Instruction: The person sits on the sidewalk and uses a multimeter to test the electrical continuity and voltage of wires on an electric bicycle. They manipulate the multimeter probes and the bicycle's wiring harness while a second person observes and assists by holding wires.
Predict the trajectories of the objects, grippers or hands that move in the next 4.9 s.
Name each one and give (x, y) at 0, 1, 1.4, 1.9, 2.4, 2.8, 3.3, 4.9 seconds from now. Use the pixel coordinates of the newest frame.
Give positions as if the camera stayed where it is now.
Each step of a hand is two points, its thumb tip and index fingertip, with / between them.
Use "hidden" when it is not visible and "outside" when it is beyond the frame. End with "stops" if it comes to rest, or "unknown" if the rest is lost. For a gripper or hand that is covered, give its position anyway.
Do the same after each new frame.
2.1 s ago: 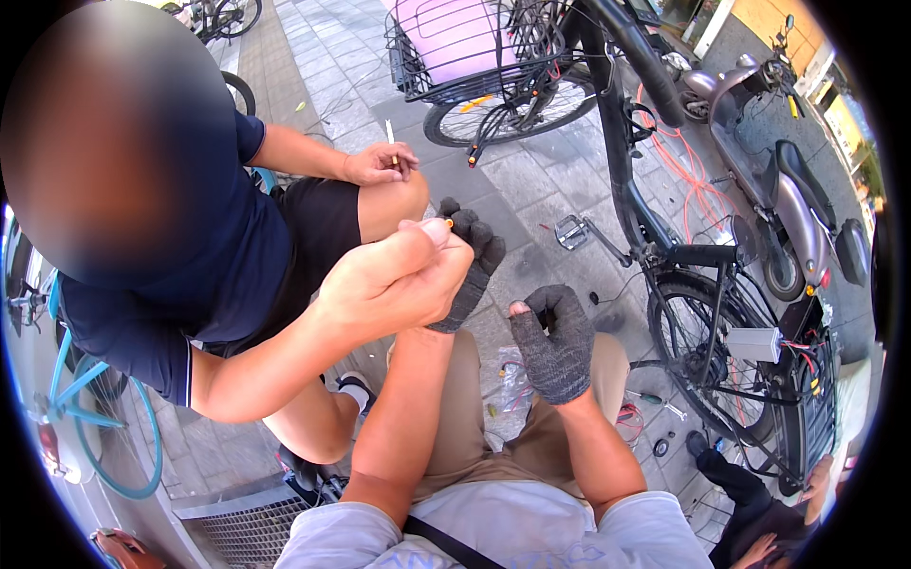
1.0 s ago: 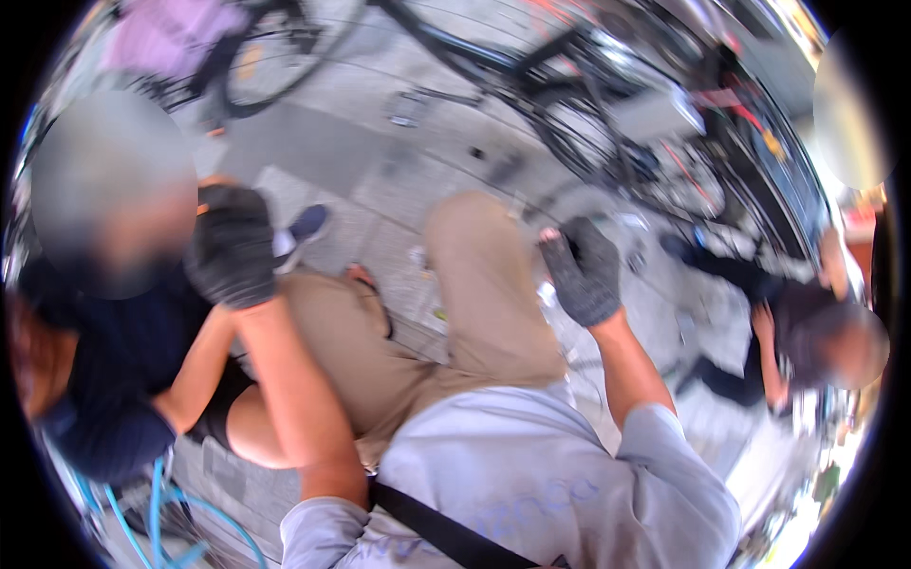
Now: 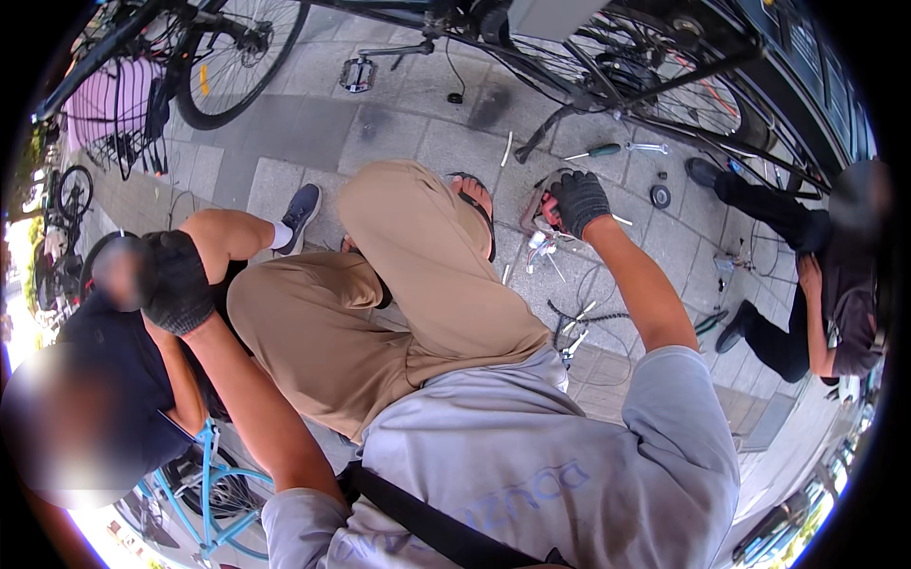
red and black digital multimeter: (554, 208) (235, 371) (261, 326) (230, 340) (228, 344) (231, 342) (229, 340) (274, 336)
black cable with orange-tipped connector: hidden (131, 278) (148, 286) hidden hidden hidden (149, 287) (138, 285)
left hand: (143, 258)/(138, 259) (133, 293)/(129, 280) (152, 299)/(145, 290) (136, 295)/(134, 289) (141, 289)/(133, 279) (142, 292)/(136, 282) (145, 302)/(138, 292) (141, 301)/(134, 287)
right hand: (563, 212)/(558, 192) (373, 348)/(316, 352) (353, 309)/(318, 299) (285, 324)/(273, 301) (290, 315)/(269, 311) (304, 316)/(273, 311) (300, 325)/(275, 311) (461, 253)/(464, 244)

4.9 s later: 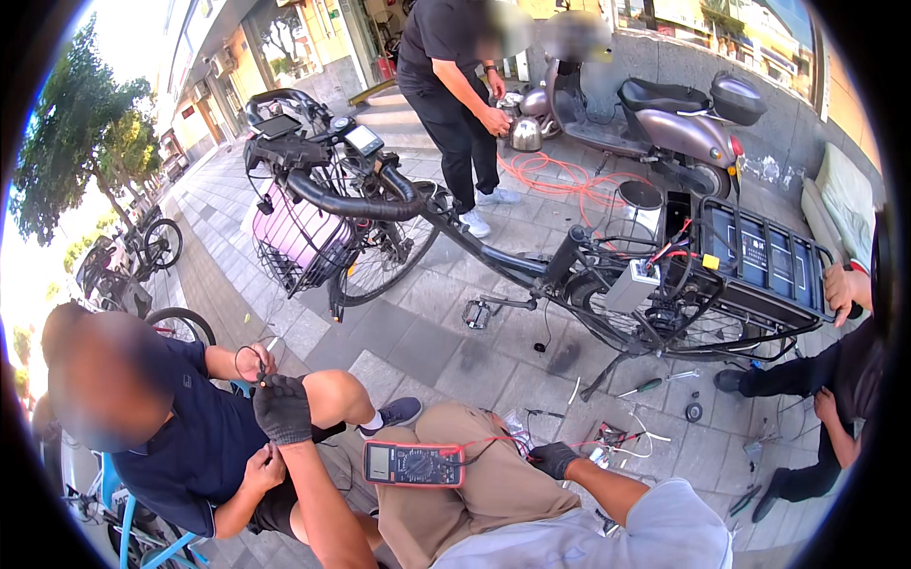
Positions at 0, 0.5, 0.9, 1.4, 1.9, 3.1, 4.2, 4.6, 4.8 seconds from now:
black cable with orange-tipped connector: (265, 381) (258, 379) (255, 375) (255, 377) (284, 372) (277, 384) (264, 387) stops
red multimeter probe with lead: (521, 444) (582, 416) (571, 391) (421, 448) (484, 406) hidden hidden (409, 416) (409, 416)
black multimeter probe with lead: hidden (578, 423) (577, 411) hidden hidden hidden (300, 407) (221, 430) (221, 430)
left hand: (260, 394)/(261, 380) (253, 393)/(258, 383) (252, 380)/(258, 376) (257, 399)/(261, 388) (413, 396)/(447, 393) (236, 375)/(231, 343) (309, 407)/(309, 396) (258, 392)/(260, 389) (254, 396)/(258, 390)
right hand: (532, 465)/(533, 460) (588, 414)/(590, 407) (581, 391)/(572, 390) (460, 453)/(447, 439) (522, 411)/(510, 397) (390, 435)/(384, 417) (407, 469)/(389, 447) (459, 554)/(420, 552) (449, 444)/(420, 432)

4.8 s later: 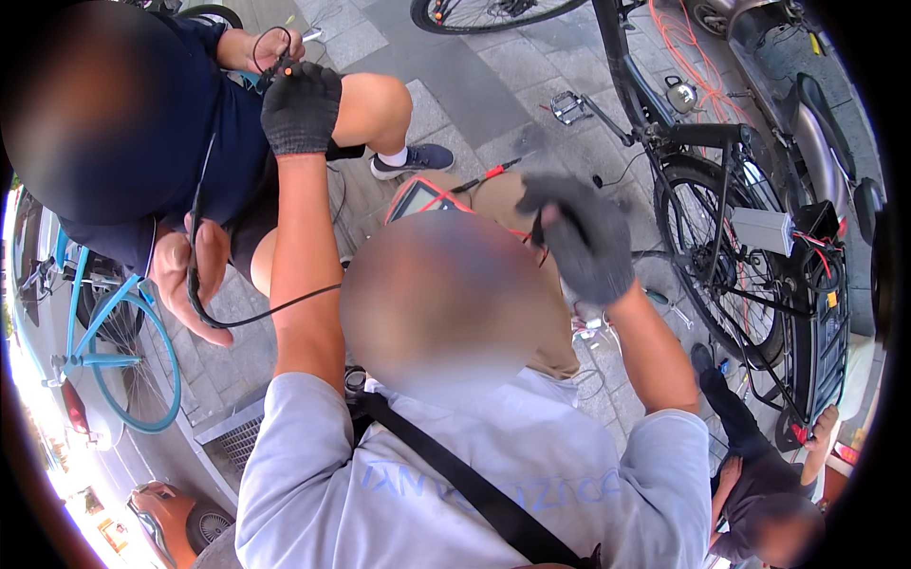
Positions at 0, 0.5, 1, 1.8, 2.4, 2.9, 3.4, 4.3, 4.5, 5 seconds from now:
red multimeter probe with lead: (497, 171) (544, 179) (590, 190) (543, 207) (544, 196) (537, 203) (535, 203) (547, 208) (567, 213) (585, 218)
right hand: (539, 242)/(513, 204) (502, 155)/(503, 143) (568, 190)/(566, 184) (534, 202)/(523, 189) (534, 198)/(528, 184) (528, 201)/(527, 184) (526, 201)/(525, 185) (540, 207)/(538, 193) (560, 210)/(564, 192) (577, 217)/(579, 202)

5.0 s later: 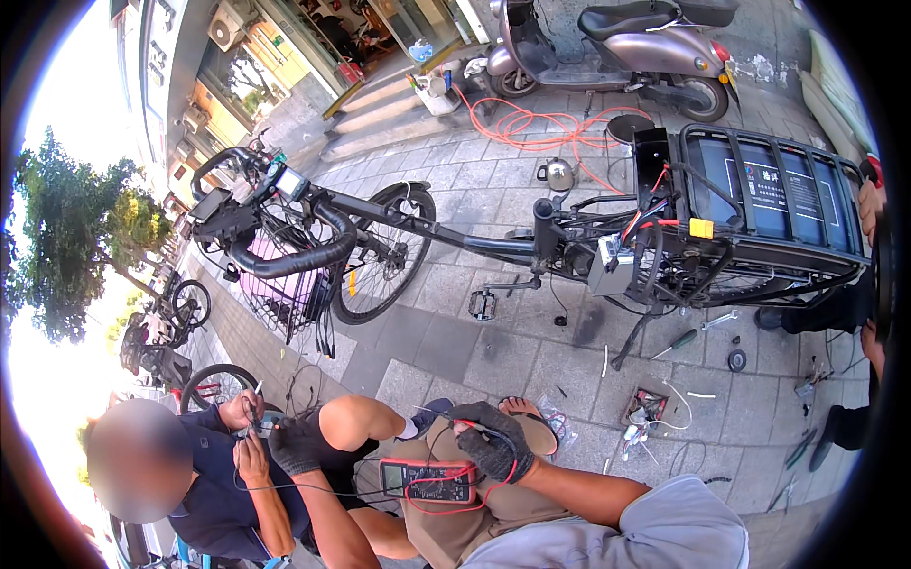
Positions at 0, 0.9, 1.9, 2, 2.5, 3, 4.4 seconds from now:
red multimeter probe with lead: (471, 425) (479, 420) (490, 412) (490, 411) (492, 410) (490, 409) (486, 389)
right hand: (460, 432)/(457, 420) (473, 428)/(468, 412) (483, 417)/(478, 403) (484, 416)/(479, 404) (487, 414)/(481, 402) (485, 414)/(479, 402) (481, 395)/(475, 380)

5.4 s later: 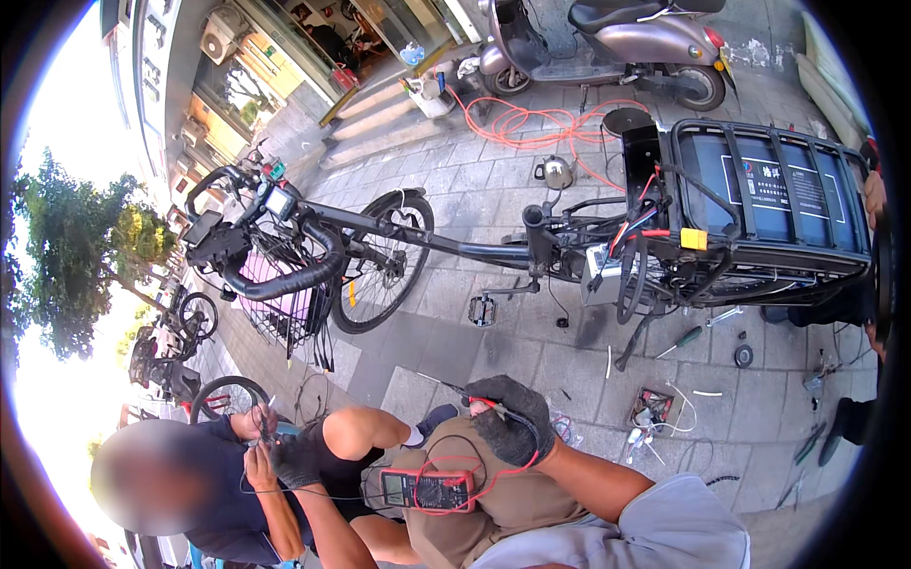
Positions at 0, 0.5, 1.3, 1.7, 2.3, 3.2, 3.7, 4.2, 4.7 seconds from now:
red multimeter probe with lead: (484, 403) (483, 411) (491, 409) (488, 410) (491, 409) (461, 450) (425, 477) (313, 431) (297, 426)
left hand: (274, 446)/(278, 448) (269, 449)/(269, 452) (276, 445)/(274, 448) (270, 446)/(272, 443) (272, 446)/(277, 447) (276, 443)/(276, 433) (285, 441)/(283, 431) (280, 439)/(277, 427) (281, 441)/(275, 428)
right hand: (476, 410)/(472, 395) (473, 417)/(470, 404) (480, 414)/(477, 403) (483, 412)/(479, 399) (479, 416)/(475, 400) (449, 458)/(448, 445) (414, 482)/(414, 469) (304, 440)/(301, 428) (284, 434)/(282, 427)

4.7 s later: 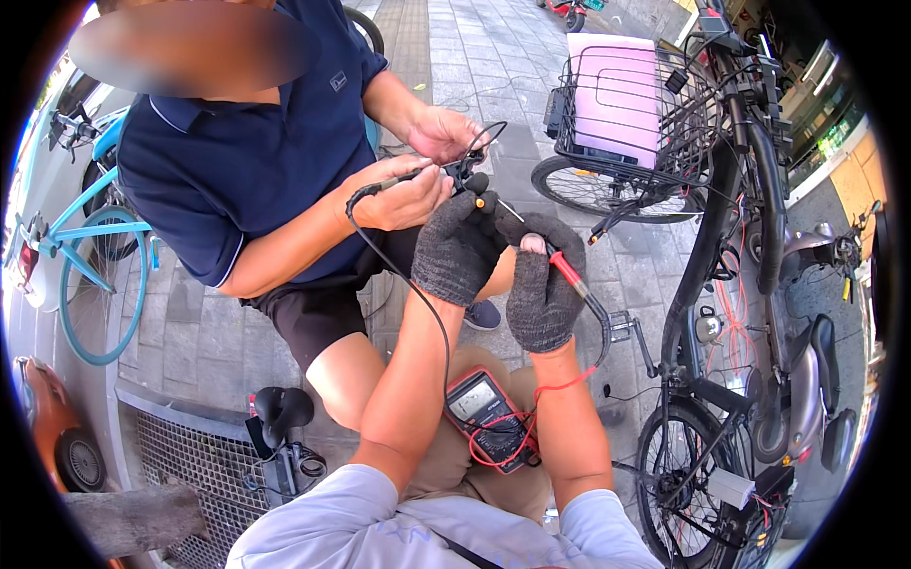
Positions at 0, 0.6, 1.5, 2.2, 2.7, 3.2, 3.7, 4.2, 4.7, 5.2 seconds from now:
black cable with orange-tipped connector: (480, 203) (480, 205) (481, 204) (488, 200) (493, 205) (492, 207) (493, 207) (497, 195) (502, 202) (502, 208)
red multimeter probe with lead: (565, 269) (549, 261) (543, 261) (564, 263) (564, 262) (560, 261) (559, 261) (573, 249) (573, 251) (573, 260)
left hand: (462, 201)/(478, 183) (462, 202)/(477, 182) (465, 205)/(480, 184) (474, 208)/(483, 189) (478, 212)/(488, 190) (477, 210)/(485, 190) (476, 209)/(485, 186) (469, 198)/(489, 186) (480, 207)/(497, 191) (483, 210)/(493, 188)

